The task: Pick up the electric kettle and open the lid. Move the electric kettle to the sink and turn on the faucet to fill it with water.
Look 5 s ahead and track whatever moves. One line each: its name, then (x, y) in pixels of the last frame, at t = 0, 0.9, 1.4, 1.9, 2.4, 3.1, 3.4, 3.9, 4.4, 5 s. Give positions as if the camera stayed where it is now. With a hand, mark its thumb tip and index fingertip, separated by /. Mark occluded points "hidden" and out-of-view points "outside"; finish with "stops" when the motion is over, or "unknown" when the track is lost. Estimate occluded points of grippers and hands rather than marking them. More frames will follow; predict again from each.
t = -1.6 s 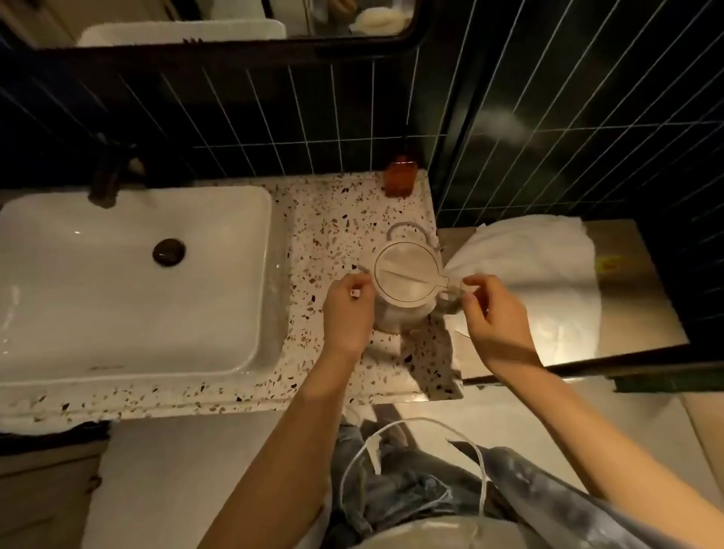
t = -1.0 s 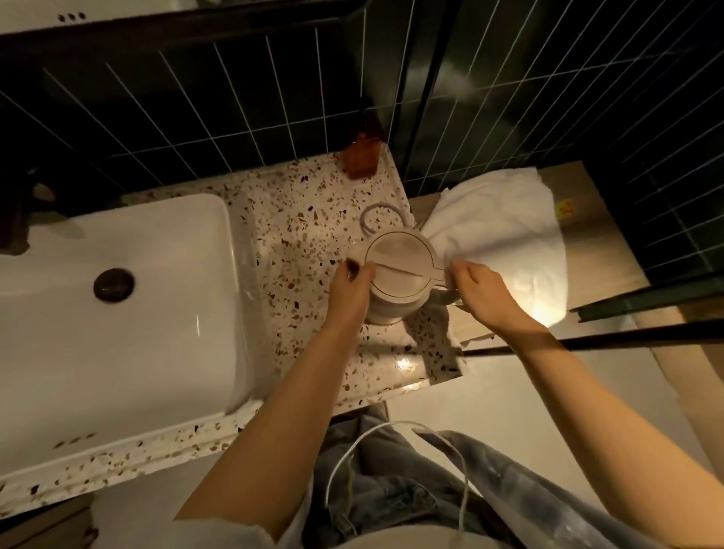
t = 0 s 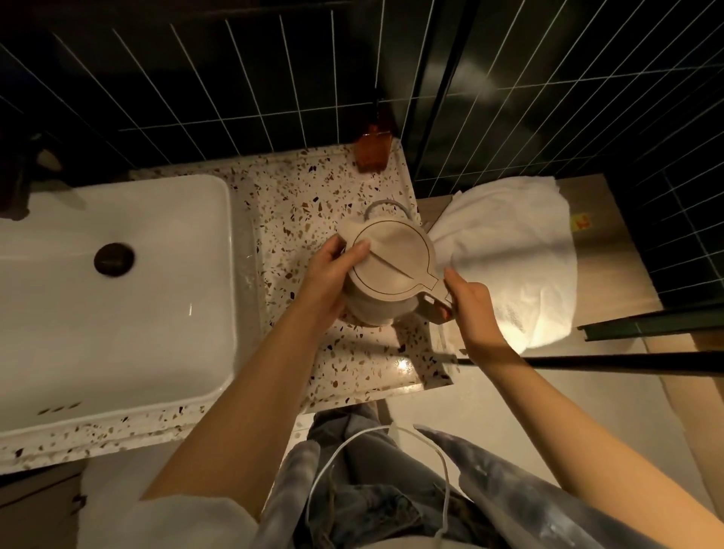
beige electric kettle: (388, 272) (227, 301) (158, 337) (146, 352) (133, 354) (96, 345) (164, 347) (149, 341) (50, 297) (46, 277)
left hand: (369, 247)/(368, 238) (171, 287)/(167, 266) (101, 309)/(124, 305) (98, 324)/(108, 325) (53, 321)/(58, 266) (100, 371)/(95, 276) (14, 344)/(108, 289) (73, 307)/(117, 288) (1, 270)/(33, 262) outside/(30, 238)
right hand: (442, 267)/(449, 305) (297, 289)/(317, 322) (212, 340)/(242, 368) (202, 361)/(240, 388) (191, 366)/(225, 392) (220, 324)/(212, 383) (195, 338)/(225, 373) (185, 330)/(230, 355) (80, 260)/(96, 301) (79, 228)/(75, 241)

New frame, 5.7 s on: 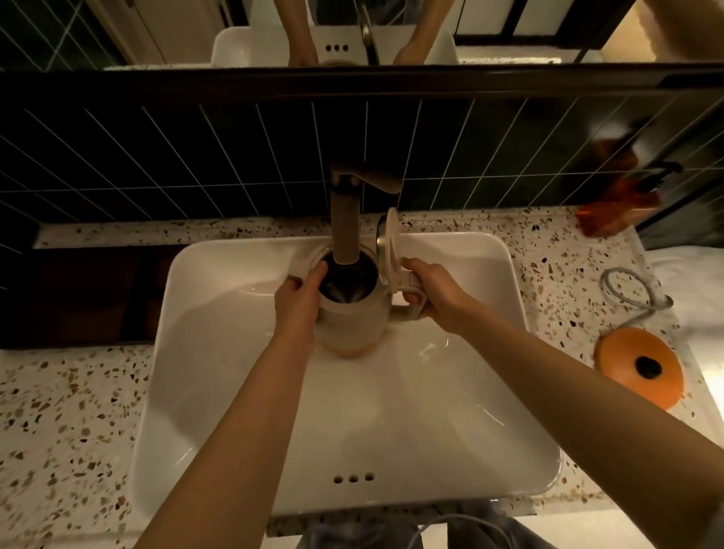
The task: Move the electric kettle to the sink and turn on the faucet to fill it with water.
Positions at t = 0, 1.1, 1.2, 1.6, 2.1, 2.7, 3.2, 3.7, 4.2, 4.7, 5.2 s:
metal faucet lever: (366, 179) (376, 179) (383, 181) (382, 181) (362, 177) stops
left hand: (324, 263)/(319, 270) (367, 203)/(369, 178) (380, 199)/(382, 162) (380, 190)/(376, 163) (342, 201)/(327, 164) (324, 257)/(327, 268) stops
right hand: (402, 263)/(398, 284) (408, 278)/(402, 295) (409, 278)/(404, 294) (408, 276)/(407, 295) (407, 275)/(406, 293) (409, 278)/(407, 297) stops

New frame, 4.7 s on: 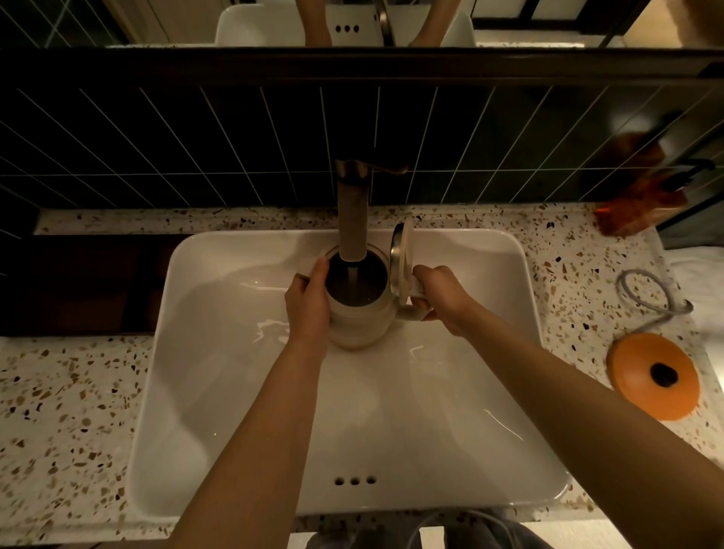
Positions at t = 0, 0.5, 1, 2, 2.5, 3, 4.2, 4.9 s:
left hand: (327, 257)/(327, 267) (325, 256)/(327, 267) (324, 257)/(328, 267) (315, 254)/(328, 268) (317, 253)/(328, 269) (317, 254)/(330, 270) (365, 181)/(374, 153) (356, 190)/(383, 156)
right hand: (416, 278)/(416, 295) (415, 277)/(417, 299) (413, 264)/(405, 282) (411, 264)/(402, 295) (412, 265)/(410, 294) (413, 263)/(412, 293) (418, 263)/(414, 290) (419, 263)/(420, 287)

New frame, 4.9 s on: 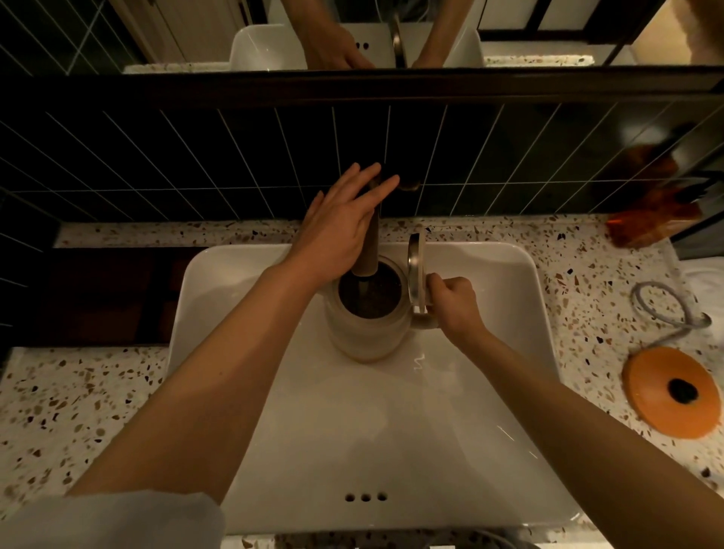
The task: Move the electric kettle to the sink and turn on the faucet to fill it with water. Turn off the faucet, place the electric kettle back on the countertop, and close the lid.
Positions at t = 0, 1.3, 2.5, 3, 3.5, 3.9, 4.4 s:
beige electric kettle: (370, 309) (371, 309) (472, 396) (624, 508) (665, 535) (666, 532) outside
left hand: (367, 206)/(394, 173) (326, 280)/(340, 282) (409, 363)/(425, 355) (540, 457)/(551, 437) (599, 494)/(612, 471) (641, 502)/(627, 439) outside
right hand: (429, 276)/(431, 301) (430, 279)/(425, 304) (571, 380)/(552, 417) outside outside outside outside

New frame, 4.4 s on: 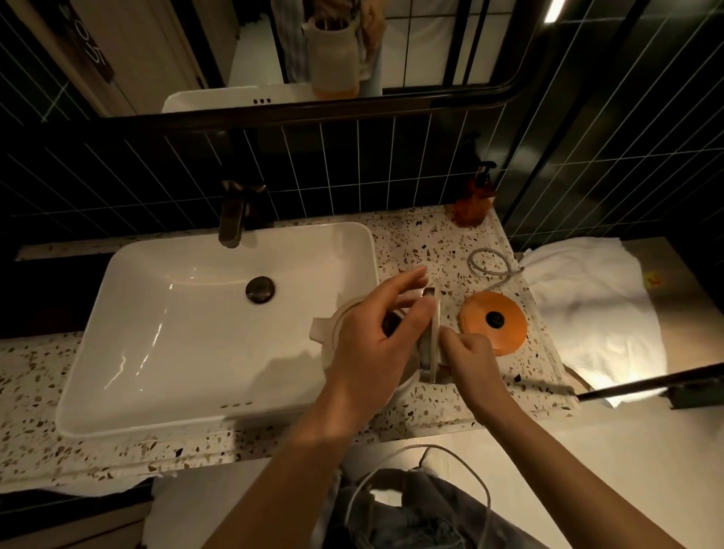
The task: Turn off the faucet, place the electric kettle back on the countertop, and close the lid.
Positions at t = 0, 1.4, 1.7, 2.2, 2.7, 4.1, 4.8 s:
beige electric kettle: (379, 349) (382, 347) (382, 348) (394, 350) (483, 326) (527, 300) (529, 297)
left hand: (432, 298)/(425, 262) (370, 329)/(349, 279) (355, 333)/(344, 316) (368, 334)/(355, 315) (467, 306)/(448, 293) (511, 289)/(489, 283) (510, 284)/(492, 274)
right hand: (437, 325)/(441, 364) (440, 321)/(443, 357) (435, 320)/(443, 358) (449, 332)/(456, 368) (547, 313)/(540, 346) (580, 288)/(600, 303) (580, 288)/(595, 307)

